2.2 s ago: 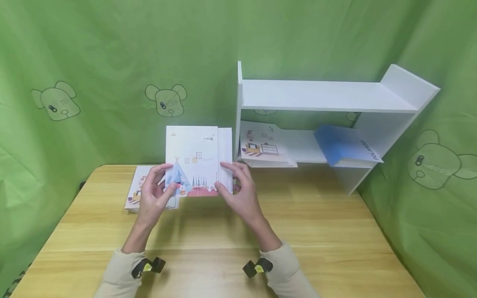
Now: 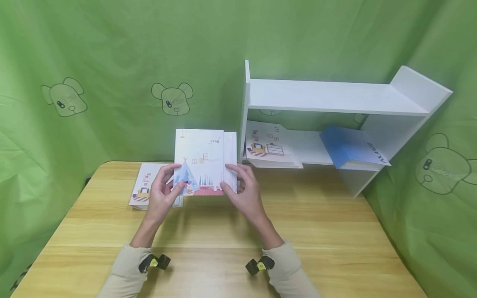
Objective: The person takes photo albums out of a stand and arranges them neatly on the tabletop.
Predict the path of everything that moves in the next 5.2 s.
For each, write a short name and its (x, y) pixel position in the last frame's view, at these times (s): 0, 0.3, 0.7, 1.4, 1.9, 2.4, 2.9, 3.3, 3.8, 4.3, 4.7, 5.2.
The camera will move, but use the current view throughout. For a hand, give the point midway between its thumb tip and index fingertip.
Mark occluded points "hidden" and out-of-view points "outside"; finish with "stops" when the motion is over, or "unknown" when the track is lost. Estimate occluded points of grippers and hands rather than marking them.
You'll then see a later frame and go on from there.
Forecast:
stack of photo albums with blue tent cover: (206, 162) (206, 162) (206, 163) (207, 165) (207, 165) (207, 166) (208, 167) (207, 168) (208, 170) stops

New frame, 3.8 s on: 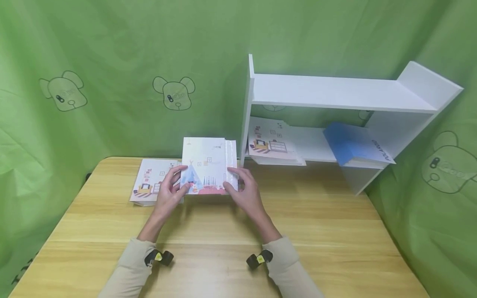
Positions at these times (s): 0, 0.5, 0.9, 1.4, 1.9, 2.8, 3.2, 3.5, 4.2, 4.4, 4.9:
stack of photo albums with blue tent cover: (209, 166) (208, 167) (208, 167) (207, 169) (209, 170) (208, 174) (207, 175) (206, 176) stops
right hand: (238, 176) (237, 177) (237, 178) (236, 180) (236, 181) (236, 185) (234, 186) stops

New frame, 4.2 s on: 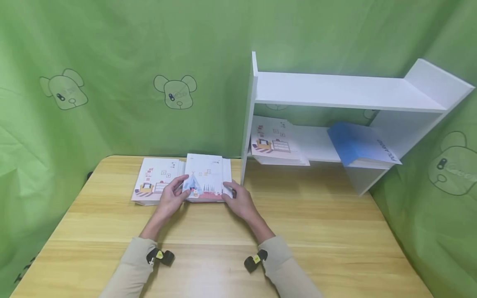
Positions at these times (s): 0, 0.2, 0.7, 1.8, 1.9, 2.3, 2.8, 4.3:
left hand: (202, 183) (202, 183) (201, 183) (201, 183) (199, 181) (198, 177) (201, 174) (207, 170)
right hand: (235, 188) (235, 188) (235, 188) (235, 188) (235, 188) (236, 184) (238, 181) (249, 174)

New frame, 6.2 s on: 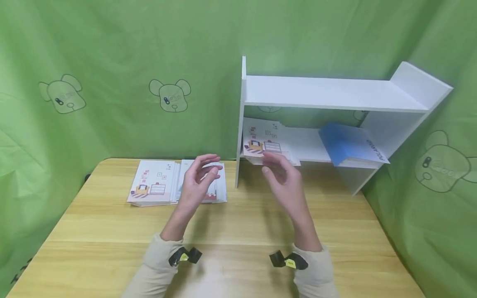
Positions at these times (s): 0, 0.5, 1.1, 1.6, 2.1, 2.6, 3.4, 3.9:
left hand: (230, 162) (240, 160) (247, 158) (252, 157) (255, 156) (256, 155) (259, 152) (259, 151)
right hand: (275, 161) (283, 159) (291, 157) (301, 157) (310, 157) (312, 159) (308, 159) (303, 157)

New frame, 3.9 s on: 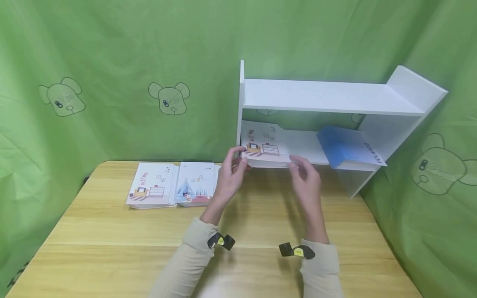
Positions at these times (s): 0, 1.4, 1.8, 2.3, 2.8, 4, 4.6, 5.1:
stack of photo albums with yellow armchair cover: (268, 145) (268, 150) (268, 150) (268, 149) (269, 153) (269, 162) (268, 167) (269, 173)
left hand: (258, 153) (255, 157) (255, 156) (255, 163) (256, 167) (256, 175) (256, 180) (257, 186)
right hand: (301, 159) (303, 162) (300, 156) (299, 161) (300, 165) (299, 176) (298, 182) (299, 187)

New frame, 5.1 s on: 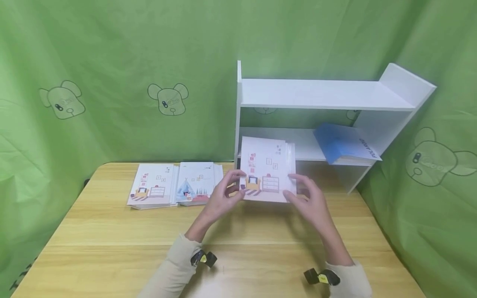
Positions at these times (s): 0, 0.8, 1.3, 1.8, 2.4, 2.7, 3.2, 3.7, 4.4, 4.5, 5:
stack of photo albums with yellow armchair cover: (268, 170) (268, 180) (267, 187) (262, 193) (254, 194) (249, 195) (242, 198) (237, 200) (227, 203) (226, 203) (220, 203)
left hand: (257, 183) (257, 195) (256, 202) (251, 206) (243, 208) (239, 208) (231, 212) (227, 213) (217, 216) (215, 216) (209, 215)
right hand: (298, 183) (298, 194) (297, 200) (292, 205) (284, 206) (280, 207) (272, 209) (267, 210) (257, 211) (255, 211) (250, 211)

